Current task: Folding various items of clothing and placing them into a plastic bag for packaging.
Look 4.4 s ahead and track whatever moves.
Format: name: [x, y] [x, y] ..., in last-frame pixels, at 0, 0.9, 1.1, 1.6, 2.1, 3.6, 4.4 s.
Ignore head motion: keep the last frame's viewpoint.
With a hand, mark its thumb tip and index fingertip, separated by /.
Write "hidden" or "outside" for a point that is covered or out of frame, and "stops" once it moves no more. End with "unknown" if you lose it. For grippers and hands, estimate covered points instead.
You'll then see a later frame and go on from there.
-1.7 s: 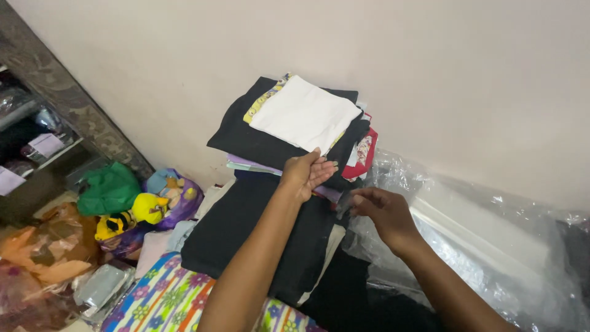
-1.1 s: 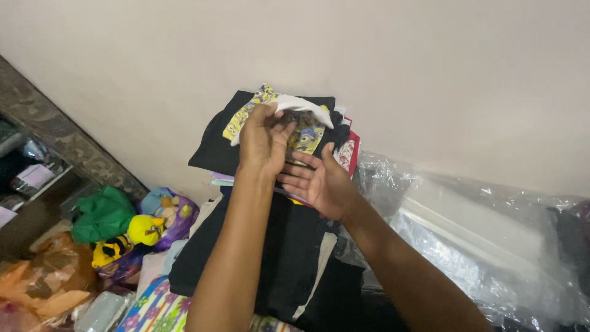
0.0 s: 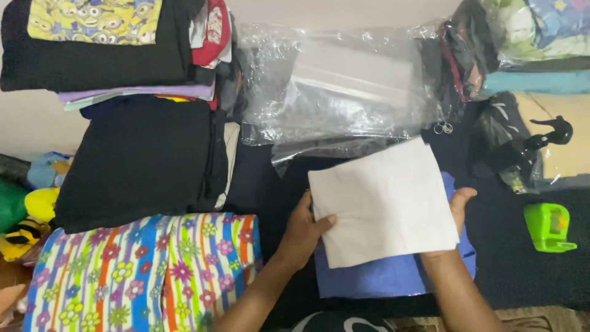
white folded cloth: [383, 203] [372, 230] [373, 232] [372, 232] [375, 236] [378, 239] [370, 231]
black spray bottle: [518, 150] [518, 150] [518, 150] [518, 150] [518, 150] [376, 178] [455, 246]
left hand: [331, 222]/[326, 191] [334, 244]/[326, 202] [335, 248]/[321, 203] [326, 273]/[311, 220] [349, 214]/[348, 191] [349, 207]/[349, 207] [416, 287]/[415, 268]
right hand: [463, 188]/[407, 174] [416, 228]/[423, 193] [416, 230]/[421, 199] [426, 238]/[434, 200] [539, 136]/outside [361, 188]/[370, 189] [446, 254]/[435, 235]

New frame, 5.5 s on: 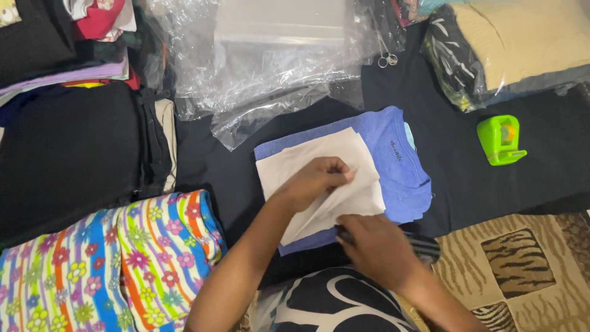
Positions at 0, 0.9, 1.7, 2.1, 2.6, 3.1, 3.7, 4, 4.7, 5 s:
white folded cloth: [318, 180] [326, 175] [317, 191] [317, 191] [317, 191] [317, 191] [317, 191] [317, 191] [313, 197] [311, 194]
black spray bottle: [406, 245] [427, 227] [467, 42] [441, 62] stops
left hand: [350, 178]/[349, 180] [364, 190]/[362, 190] [369, 213]/[359, 183] [356, 211]/[338, 174] [315, 183]/[293, 157] [306, 181]/[277, 154] [287, 190]/[245, 176] [311, 209]/[273, 181] [254, 177]/[252, 172] [252, 173]/[246, 168]
right hand: [343, 244]/[340, 221] [382, 210]/[387, 193] [485, 13]/[503, 0] [478, 25]/outside [305, 199]/[311, 153] [318, 190]/[327, 144] [331, 181]/[342, 145] [321, 197]/[328, 152] [340, 149]/[341, 143] [343, 144]/[347, 137]

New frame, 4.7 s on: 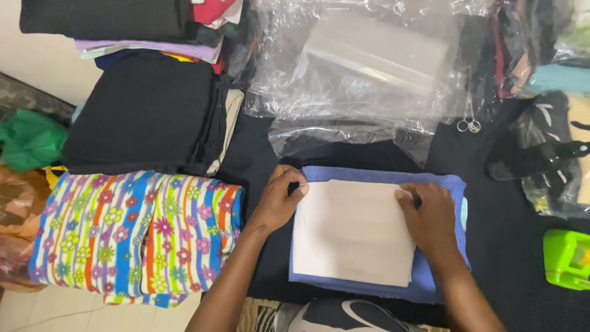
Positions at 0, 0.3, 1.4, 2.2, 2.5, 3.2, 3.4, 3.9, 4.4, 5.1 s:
white folded cloth: [354, 232] [353, 229] [332, 177] [332, 177] [332, 177] hidden hidden hidden hidden hidden
yellow Minions-print shorts: hidden hidden outside outside [184, 11] [362, 222] [364, 222] [366, 224] [371, 224] [366, 221]
black spray bottle: [537, 159] [537, 159] [537, 159] [537, 159] [537, 159] [537, 159] [537, 159] [537, 159] [537, 159] [414, 162]
left hand: [305, 189]/[305, 183] [303, 184]/[300, 177] [127, 9]/[129, 7] [138, 6]/[143, 13] [101, 53]/[145, 35] [315, 218]/[304, 171] [313, 215]/[295, 169] [309, 204]/[293, 174] [360, 201]/[358, 184] [354, 211]/[358, 208]
right hand: [399, 196]/[402, 190] [404, 193]/[410, 187] [254, 20]/[246, 20] outside [241, 23]/[242, 13] [416, 238]/[413, 205] [421, 239]/[428, 201] [441, 245]/[450, 213] [573, 135]/outside [415, 177]/[398, 166]

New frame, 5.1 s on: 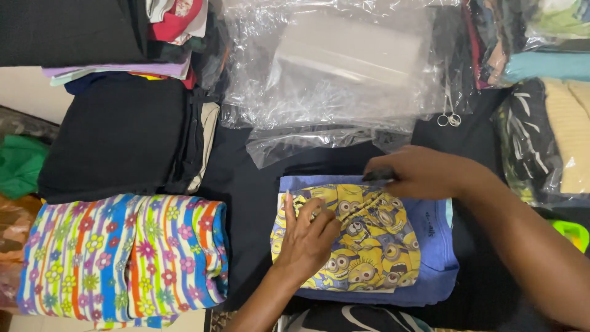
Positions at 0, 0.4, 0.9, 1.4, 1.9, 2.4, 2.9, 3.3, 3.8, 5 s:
yellow Minions-print shorts: [347, 237] [346, 239] [347, 240] [355, 243] [353, 240] [351, 242] [353, 244] [353, 244] [355, 245] [351, 242]
black spray bottle: [392, 173] [373, 181] [396, 183] [468, 264] [429, 289] [475, 302] [453, 279] [484, 312] [465, 309] [561, 190]
left hand: [333, 228]/[336, 226] [334, 233]/[336, 229] [326, 222]/[336, 231] [343, 218]/[340, 204] [350, 217]/[347, 206] [352, 216]/[347, 207] [360, 239]/[362, 217] [407, 264]/[435, 249] [401, 261]/[400, 265] [423, 272]/[427, 236]
right hand: [391, 191]/[373, 181] [345, 211]/[345, 197] [380, 194]/[383, 193] [412, 270]/[410, 246] [350, 292]/[355, 276] [391, 287]/[404, 265] [421, 280]/[429, 260] [450, 283]/[442, 280] [450, 265]/[410, 253] [589, 168]/[588, 162]

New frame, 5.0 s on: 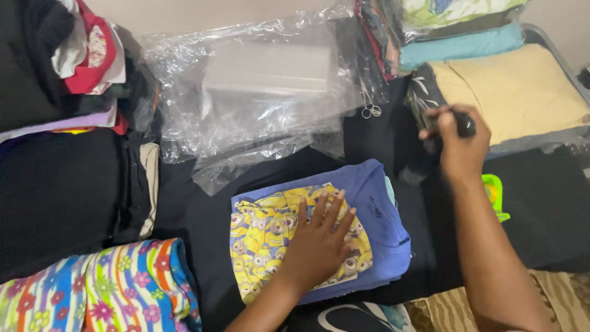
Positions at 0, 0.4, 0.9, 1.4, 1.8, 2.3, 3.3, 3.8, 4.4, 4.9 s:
yellow Minions-print shorts: [300, 242] [300, 242] [300, 242] [300, 242] [293, 238] [286, 239] [266, 253] [238, 245] stops
black spray bottle: [433, 140] [414, 116] [380, 133] [380, 133] [380, 133] [380, 133] [380, 133] [380, 133] [380, 133] hidden
folded blue T-shirt stack: [380, 221] [380, 221] [380, 221] [380, 221] [369, 216] [367, 220] [335, 205] [325, 198] stops
left hand: [355, 242]/[351, 210] [318, 238]/[305, 200] [283, 238]/[266, 208] [231, 237]/[209, 230] [229, 236]/[234, 239] [236, 239]/[237, 236] [254, 286]/[218, 254] [259, 279]/[221, 254] [212, 249]/[210, 237] [63, 192]/[72, 180]
right hand: [443, 117]/[445, 113] [429, 89]/[446, 77] [279, 261]/[282, 214] [371, 210]/[390, 188] [362, 218]/[363, 217] [371, 222]/[366, 217] [347, 225]/[354, 184] [301, 250]/[301, 211] [343, 197]/[341, 176] [175, 143]/[185, 139]

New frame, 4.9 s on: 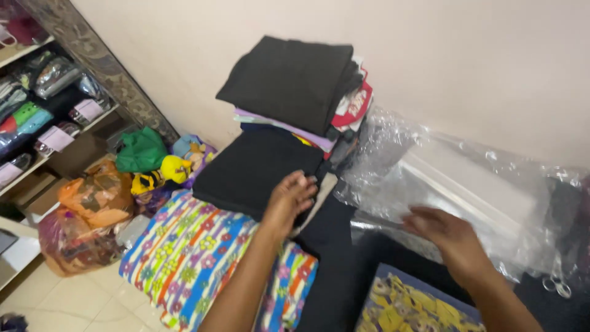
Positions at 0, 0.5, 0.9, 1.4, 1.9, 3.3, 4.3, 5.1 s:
folded black trousers: [288, 83] [292, 69] [290, 56] [268, 92] [251, 165] [286, 166] stops
white T-shirt with navy lettering: hidden [361, 59] [361, 59] [361, 59] [361, 59] [315, 88] [322, 81] [489, 138]
left hand: [303, 181]/[304, 173] [275, 95]/[281, 109] [259, 52]/[280, 77] [237, 112]/[240, 104] [215, 182]/[225, 178] [259, 87]/[254, 86] [280, 50]/[280, 52] [419, 46]/[432, 41]
right hand: [419, 217]/[411, 212] [335, 95]/[336, 104] [344, 51]/[342, 65] [308, 114]/[319, 110] [289, 193]/[296, 199] [360, 103]/[363, 106] [363, 107]/[367, 108] [469, 163]/[434, 142]

